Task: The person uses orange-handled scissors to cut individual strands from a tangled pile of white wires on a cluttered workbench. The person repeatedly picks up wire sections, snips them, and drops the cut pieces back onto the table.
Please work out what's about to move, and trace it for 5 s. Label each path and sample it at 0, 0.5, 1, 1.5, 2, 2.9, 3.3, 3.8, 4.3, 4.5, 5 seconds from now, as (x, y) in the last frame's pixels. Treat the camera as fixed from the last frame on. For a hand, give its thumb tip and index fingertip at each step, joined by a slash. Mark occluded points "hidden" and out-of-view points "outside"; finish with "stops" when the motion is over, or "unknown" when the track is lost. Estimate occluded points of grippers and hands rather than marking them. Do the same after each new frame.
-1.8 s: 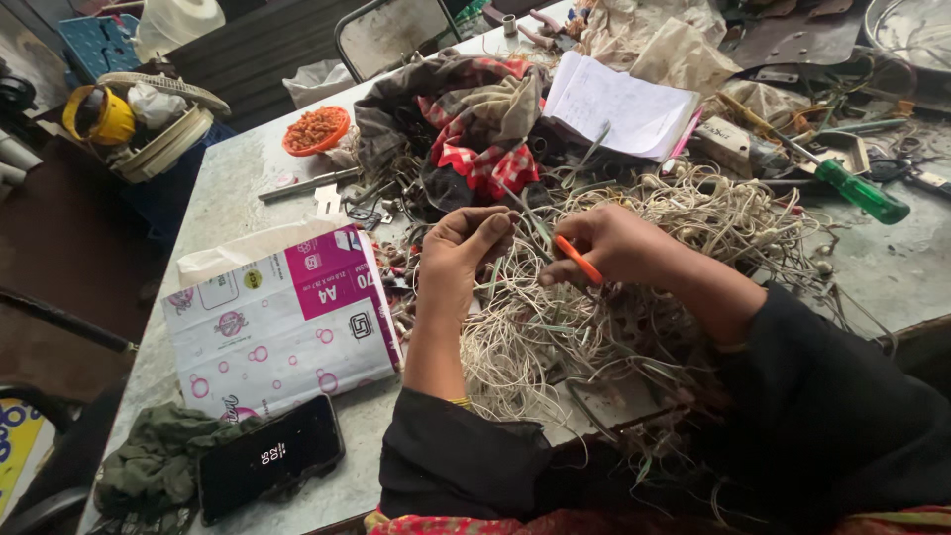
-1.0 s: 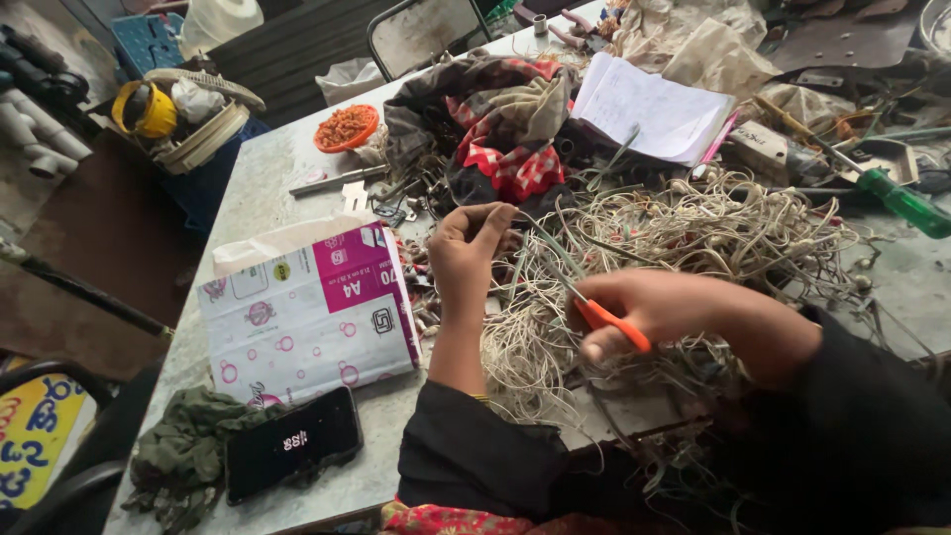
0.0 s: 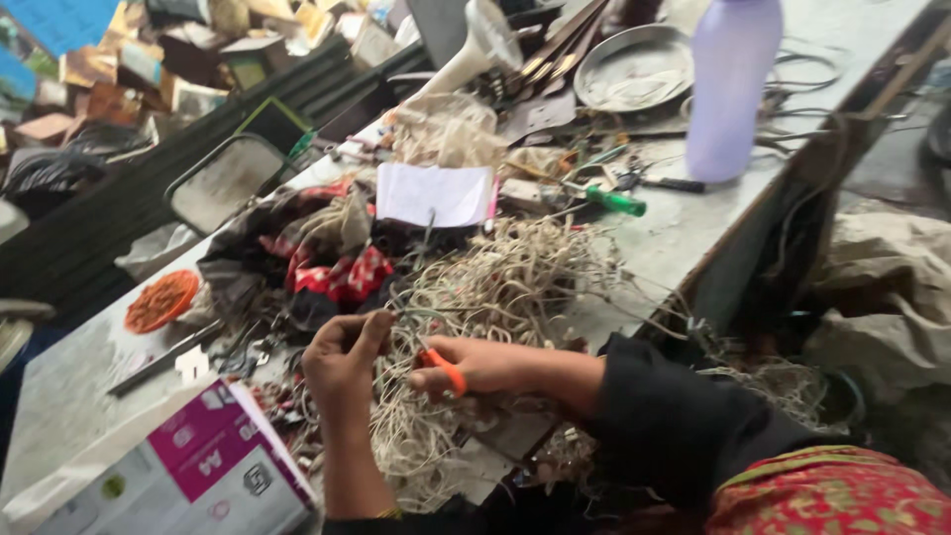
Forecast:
orange-handled scissors: (431, 358) (435, 357) (440, 356) (497, 325) (499, 388) (398, 335) (403, 332) (401, 337) (395, 329) (394, 320) (415, 269)
grey-green cable with white strands: (422, 314) (430, 313) hidden hidden hidden (378, 341) (370, 333) (379, 323) (369, 316) (377, 317) (355, 320)
left hand: (382, 314)/(380, 323) (391, 321)/(389, 326) (347, 330)/(325, 309) (467, 365)/(467, 339) (465, 352)/(467, 328) (320, 324)/(324, 311) (303, 329)/(292, 311) (336, 328)/(336, 310) (340, 325)/(340, 311) (338, 324)/(334, 311) (306, 328)/(296, 318)
right hand: (412, 379)/(418, 379) (417, 384)/(427, 383) (439, 352)/(423, 373) (568, 289)/(478, 367) (549, 370)/(485, 425) (393, 374)/(393, 336) (402, 376)/(402, 335) (402, 381)/(387, 327) (402, 371)/(404, 326) (396, 357)/(405, 326) (395, 310)/(399, 265)

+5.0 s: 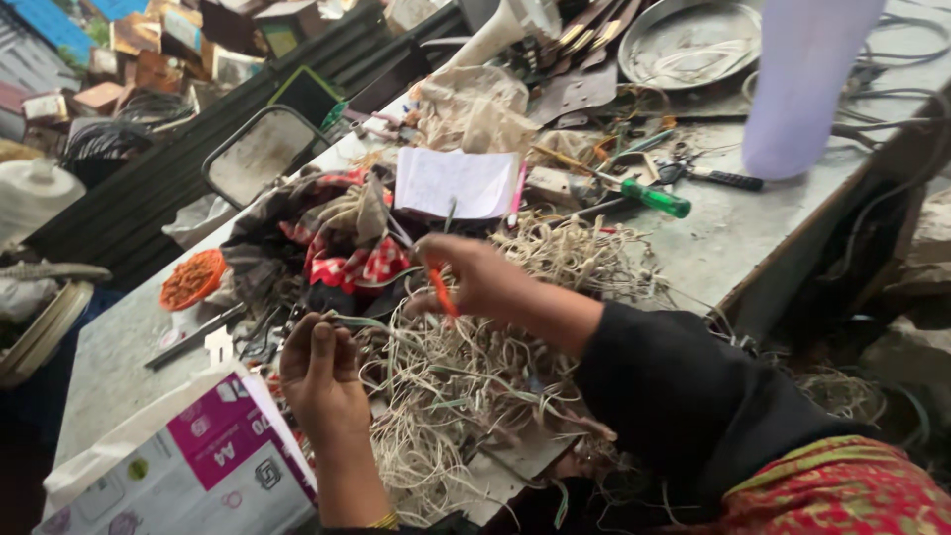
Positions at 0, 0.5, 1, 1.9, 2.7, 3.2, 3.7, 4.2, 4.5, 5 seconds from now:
orange-handled scissors: (434, 276) (417, 320) (419, 321) (433, 288) (431, 284) (432, 287) (440, 272) (433, 278) stops
grey-green cable with white strands: (371, 325) (410, 320) (408, 313) hidden hidden hidden hidden (492, 396) (494, 397) (472, 405)
left hand: (320, 334)/(311, 322) (365, 330)/(360, 315) (378, 330)/(369, 314) (467, 367)/(412, 318) (466, 444)/(478, 422) (489, 438)/(482, 431) (452, 358)/(463, 348) (471, 375)/(463, 352) (470, 396)/(466, 366) (463, 399)/(473, 388)
right hand: (411, 322)/(418, 271) (416, 351)/(405, 296) (410, 362)/(401, 296) (421, 315)/(441, 287) (418, 320)/(439, 293) (422, 324)/(448, 297) (423, 306)/(437, 295) stops

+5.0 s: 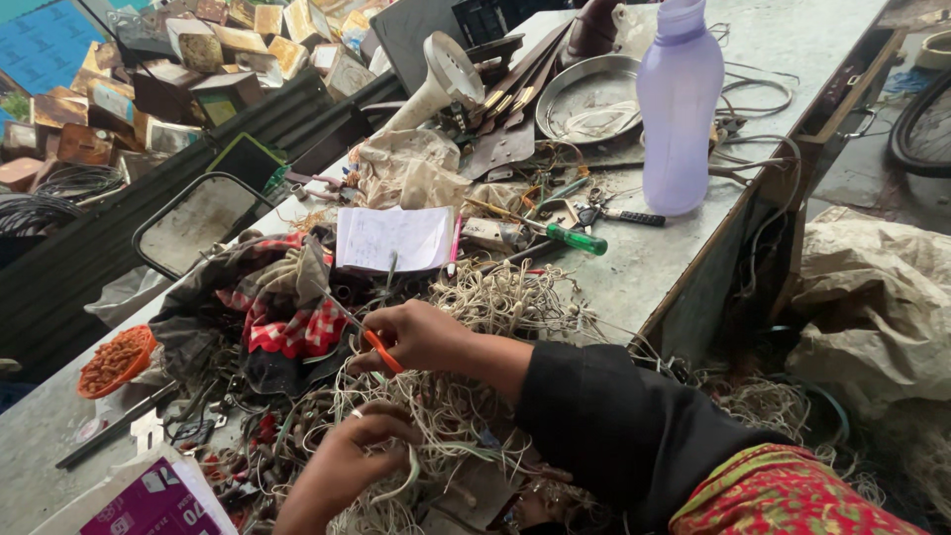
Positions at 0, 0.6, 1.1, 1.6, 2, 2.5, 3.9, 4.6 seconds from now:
orange-handled scissors: (370, 336) (367, 336) (366, 334) (368, 361) (370, 357) (368, 369) (372, 384) (360, 357)
grey-green cable with white strands: (416, 461) (433, 418) (414, 402) (330, 390) (357, 389) (338, 386) (363, 380) (348, 380)
left hand: (407, 456)/(417, 442) (384, 427)/(387, 409) (357, 395)/(358, 380) (281, 387)/(258, 380) (294, 382)/(283, 362) (272, 385)/(257, 375) (322, 375)/(316, 359) (294, 379)/(281, 370)
right hand: (355, 372)/(375, 348) (353, 373)/(373, 349) (353, 368)/(371, 349) (372, 392)/(358, 367) (350, 387)/(336, 329) (369, 411)/(348, 347) (369, 429)/(368, 367) (362, 406)/(352, 333)

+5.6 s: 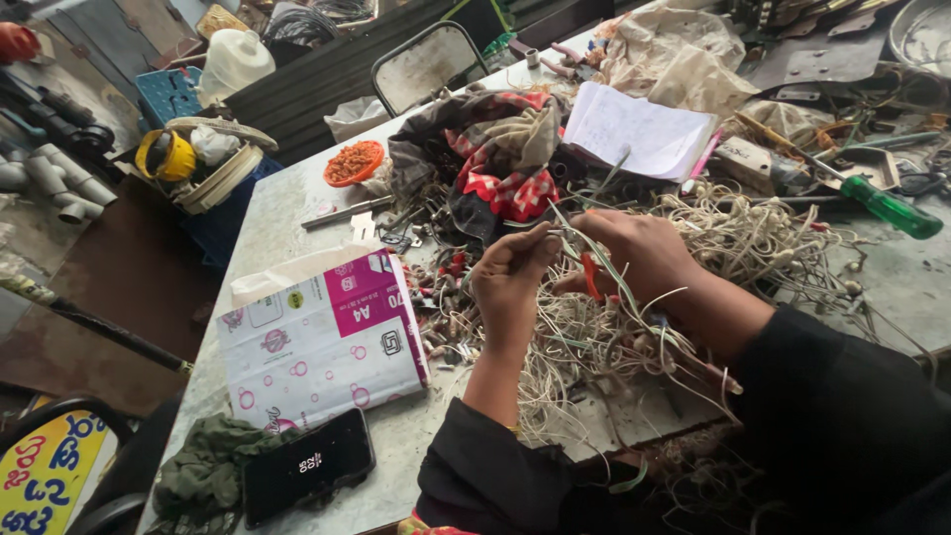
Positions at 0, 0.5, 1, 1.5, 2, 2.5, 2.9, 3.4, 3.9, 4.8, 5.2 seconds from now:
orange-handled scissors: (582, 256) (584, 242) (622, 206) (615, 206) (636, 197) (551, 228) (595, 197) (575, 219) (562, 240) (555, 272) (554, 265)
grey-green cable with white strands: (597, 259) (612, 321) (629, 390) (670, 406) (612, 263) (482, 236) (541, 261) (526, 237) (512, 258) (533, 248) (530, 250)
left hand: (551, 246)/(545, 229) (529, 231)/(524, 219) (620, 371)/(630, 343) (641, 410)/(659, 377) (570, 250)/(571, 241) (444, 221)/(442, 218) (481, 230)/(406, 220) (504, 236)/(503, 221) (472, 241)/(483, 225) (505, 241)/(506, 231) (499, 239)/(502, 229)
right hand: (565, 293)/(573, 227) (565, 269)/(597, 244) (589, 228)/(610, 217) (585, 231)/(605, 224) (607, 242)/(600, 217) (530, 271)/(514, 218) (556, 228)/(560, 202) (541, 248)/(542, 227) (548, 282)/(528, 243) (544, 319)/(540, 253) (539, 303)/(560, 273)

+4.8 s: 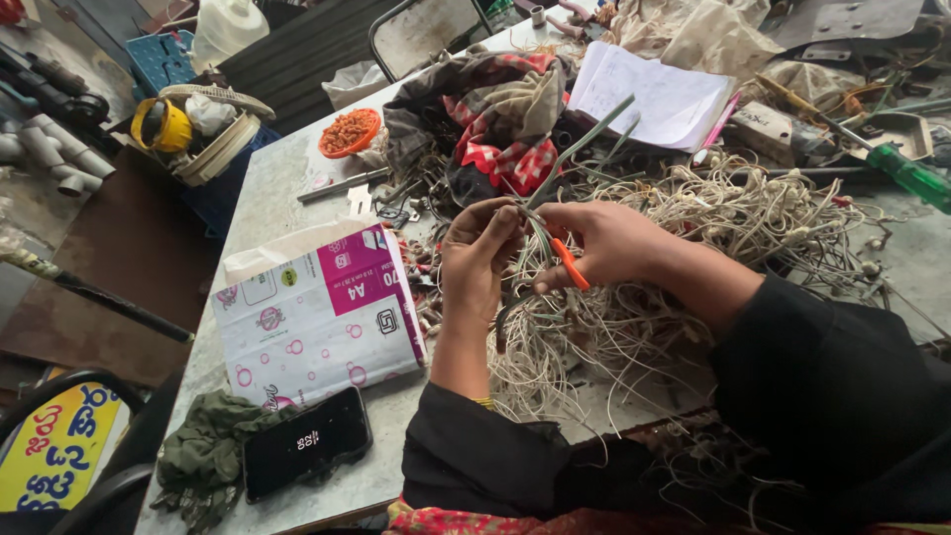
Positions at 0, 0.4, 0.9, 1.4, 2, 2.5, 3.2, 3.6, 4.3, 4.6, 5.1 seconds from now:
orange-handled scissors: (557, 245) (556, 238) (572, 204) (561, 211) (560, 204) (584, 190) (593, 187) (590, 191) (645, 136) (582, 197) (580, 195)
grey-green cable with white strands: (535, 220) (532, 222) (523, 228) (553, 225) (551, 221) (577, 208) (567, 265) (551, 206) (532, 210) (483, 237) (515, 215)
left hand: (505, 213)/(506, 203) (499, 211)/(502, 201) (475, 206)/(473, 196) (514, 213)/(514, 207) (511, 212)/(509, 207) (532, 202)/(536, 192) (548, 246)/(536, 250) (545, 224)/(527, 193) (473, 214)/(479, 208) (457, 214)/(452, 195) (537, 233)/(539, 210)
right hand: (545, 294)/(543, 226) (540, 278)/(563, 247) (552, 231)/(561, 180) (556, 259)/(559, 182) (558, 237)/(565, 178) (572, 216)/(586, 196) (564, 217)/(567, 207) (564, 227)/(566, 210) (600, 154)/(614, 149) (552, 241)/(560, 220) (550, 226)/(548, 220)

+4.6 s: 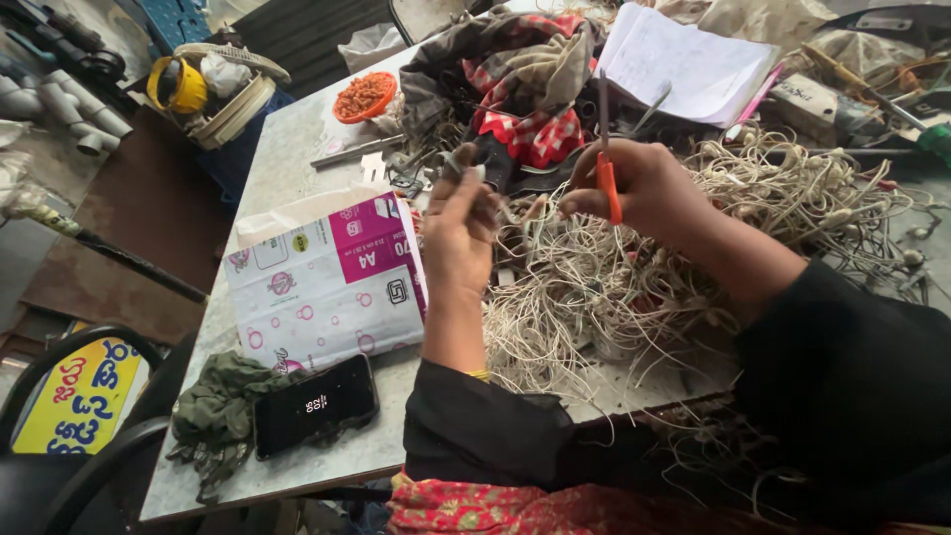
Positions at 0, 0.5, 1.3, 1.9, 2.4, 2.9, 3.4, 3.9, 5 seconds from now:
orange-handled scissors: (605, 160) (602, 159) (621, 151) (610, 169) (630, 146) (586, 190) (585, 187) (572, 199) (571, 213)
grey-green cable with white strands: (498, 201) (532, 179) (505, 192) (422, 191) (504, 163) (528, 161) (541, 170) (540, 179) (530, 167)
left hand: (471, 176)/(467, 155) (554, 198)/(558, 174) (468, 179)/(462, 159) (402, 178)/(398, 165) (499, 182)/(493, 163) (502, 181)/(493, 164) (501, 182)/(495, 166) (499, 187)/(491, 164) (476, 170)/(477, 150)
right hand: (569, 207)/(580, 185) (568, 192)/(567, 185) (579, 191)/(578, 175) (576, 210)/(577, 198) (592, 160)/(593, 132) (563, 234)/(560, 210) (564, 225)/(581, 186) (581, 213)/(575, 188) (570, 266)/(562, 191)

